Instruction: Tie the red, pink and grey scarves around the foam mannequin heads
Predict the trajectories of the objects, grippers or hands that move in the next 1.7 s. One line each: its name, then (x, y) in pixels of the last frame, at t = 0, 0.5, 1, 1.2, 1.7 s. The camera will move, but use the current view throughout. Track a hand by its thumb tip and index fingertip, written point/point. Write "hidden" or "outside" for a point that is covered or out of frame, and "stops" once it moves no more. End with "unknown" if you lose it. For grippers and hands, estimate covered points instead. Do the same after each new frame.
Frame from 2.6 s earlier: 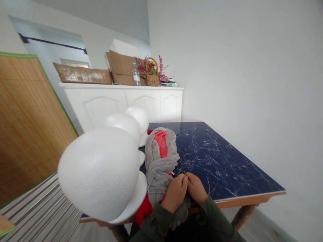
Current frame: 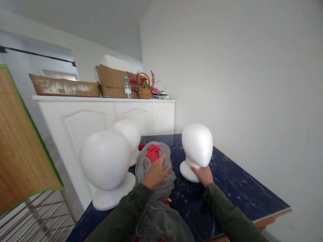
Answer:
grey scarf: (160, 188) (160, 188) (151, 188) (152, 191) (155, 194)
left hand: (168, 167)/(166, 155) (153, 179)/(144, 168) (144, 170)/(145, 173) (147, 171)/(143, 171) (140, 167)/(141, 170)
right hand: (193, 166)/(200, 160) (193, 177)/(201, 169) (164, 178)/(170, 189) (168, 176)/(169, 180) (175, 166)/(169, 177)

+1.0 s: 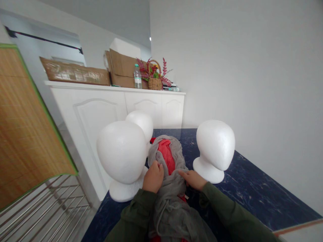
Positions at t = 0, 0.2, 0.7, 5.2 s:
grey scarf: (171, 185) (170, 187) (177, 190) (198, 163)
left hand: (160, 164)/(161, 167) (163, 166)/(157, 165) (156, 161)/(157, 164) (179, 158)/(179, 152)
right hand: (180, 174)/(187, 185) (183, 172)/(184, 176) (192, 163)/(186, 174) (232, 161)/(231, 163)

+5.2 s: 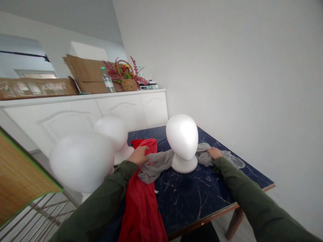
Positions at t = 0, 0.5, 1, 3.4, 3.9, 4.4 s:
white foam mannequin head: (183, 141) (183, 141) (183, 141) (189, 130) (194, 117) hidden
grey scarf: (164, 160) (166, 159) (168, 160) (185, 157) (193, 135) hidden
left hand: (150, 158)/(151, 152) (161, 165)/(160, 166) (167, 168)/(166, 176) (172, 159)/(171, 152) (175, 162)/(173, 157) (176, 163)/(174, 158)
right hand: (206, 149)/(207, 151) (206, 149)/(207, 151) (205, 151)/(207, 150) (195, 145)/(191, 150) (199, 125)/(198, 127) unknown

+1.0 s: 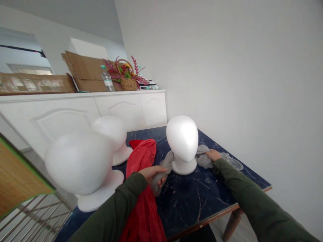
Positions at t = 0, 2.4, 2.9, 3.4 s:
white foam mannequin head: (183, 143) (189, 131) (193, 119) hidden
grey scarf: (168, 161) (185, 159) (192, 137) hidden
left hand: (167, 170)/(166, 178) (172, 160)/(170, 153) (175, 164)/(172, 158) (175, 165)/(173, 160)
right hand: (204, 152)/(206, 152) (194, 146)/(190, 152) (198, 127)/(197, 129) unknown

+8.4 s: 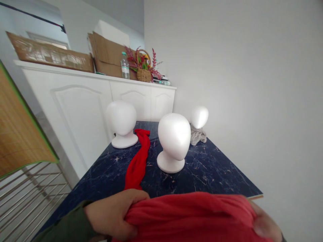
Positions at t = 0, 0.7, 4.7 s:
pink scarf: (189, 216) (186, 189) (167, 172)
left hand: (140, 230)/(148, 216) (149, 196)/(155, 177) (164, 162)/(169, 165)

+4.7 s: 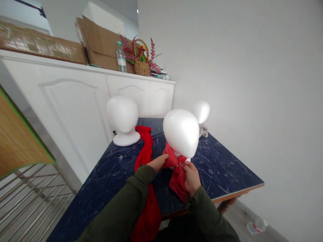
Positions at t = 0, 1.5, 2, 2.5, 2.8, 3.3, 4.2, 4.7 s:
pink scarf: (176, 168) (171, 171) (171, 169) (170, 168) (170, 167) (169, 170) (174, 167) (173, 167)
left hand: (172, 158)/(177, 161) (174, 161)/(178, 163) (173, 163)/(176, 164) (177, 162)/(178, 157) (177, 159)/(177, 155) (173, 161)/(176, 154) (168, 161)/(174, 159) (164, 160)/(169, 155)
right hand: (182, 164)/(184, 163) (178, 165)/(179, 158) (180, 164)/(180, 158) (180, 164)/(179, 160) (180, 163)/(180, 159) (179, 163)/(177, 162) (181, 163)/(182, 160) (182, 163)/(183, 161)

